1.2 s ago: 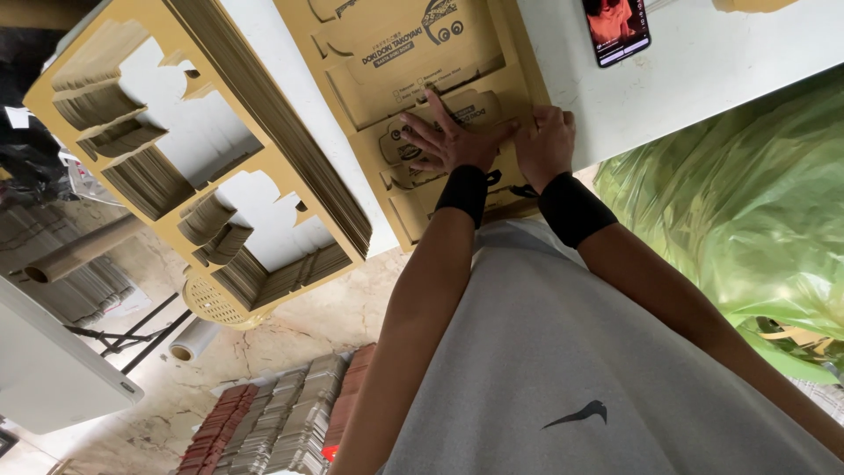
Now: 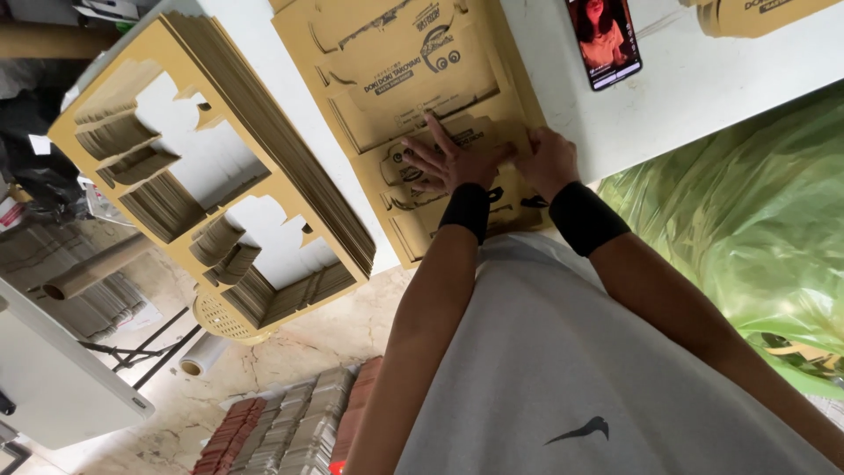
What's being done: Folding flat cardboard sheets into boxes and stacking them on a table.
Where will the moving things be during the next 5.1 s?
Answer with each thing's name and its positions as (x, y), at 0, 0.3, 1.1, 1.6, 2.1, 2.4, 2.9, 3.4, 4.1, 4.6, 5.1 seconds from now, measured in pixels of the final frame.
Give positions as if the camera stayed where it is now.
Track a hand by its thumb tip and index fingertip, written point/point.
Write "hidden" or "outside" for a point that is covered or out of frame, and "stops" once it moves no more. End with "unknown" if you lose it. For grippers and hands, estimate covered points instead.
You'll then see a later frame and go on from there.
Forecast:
left hand: (512, 143)/(424, 120) (496, 152)/(422, 123) (513, 142)/(423, 119) (512, 144)/(424, 121) (513, 143)/(425, 120) (512, 143)/(425, 119) (512, 143)/(425, 119) (506, 144)/(424, 118) (508, 177)/(454, 119) stops
right hand: (522, 149)/(529, 151) (506, 164)/(516, 171) (523, 157)/(534, 134) (523, 148)/(531, 134) (521, 146)/(530, 139) (523, 142)/(531, 134) (520, 150)/(530, 145) (515, 158)/(527, 153) (509, 164)/(514, 171) (516, 143)/(512, 167) (507, 136)/(511, 154)

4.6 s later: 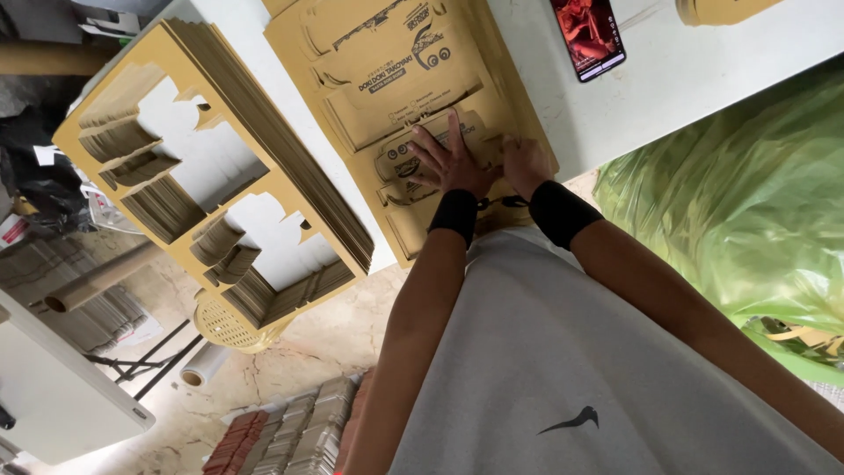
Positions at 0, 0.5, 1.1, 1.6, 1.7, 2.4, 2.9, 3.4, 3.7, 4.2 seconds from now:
left hand: (504, 167)/(449, 112) (508, 167)/(450, 112) (506, 169)/(448, 115) (479, 135)/(421, 122) (479, 133)/(420, 121) (482, 133)/(417, 121) (479, 137)/(412, 122) (477, 145)/(403, 133) (395, 156)/(353, 139) (381, 167)/(361, 152)
right hand: (509, 135)/(506, 159) (500, 129)/(505, 147) (509, 133)/(521, 135) (502, 129)/(519, 120) (506, 133)/(519, 127) (491, 111)/(495, 128) (502, 117)/(506, 131) (489, 99)/(492, 120) (494, 101)/(496, 124) (489, 104)/(501, 131)

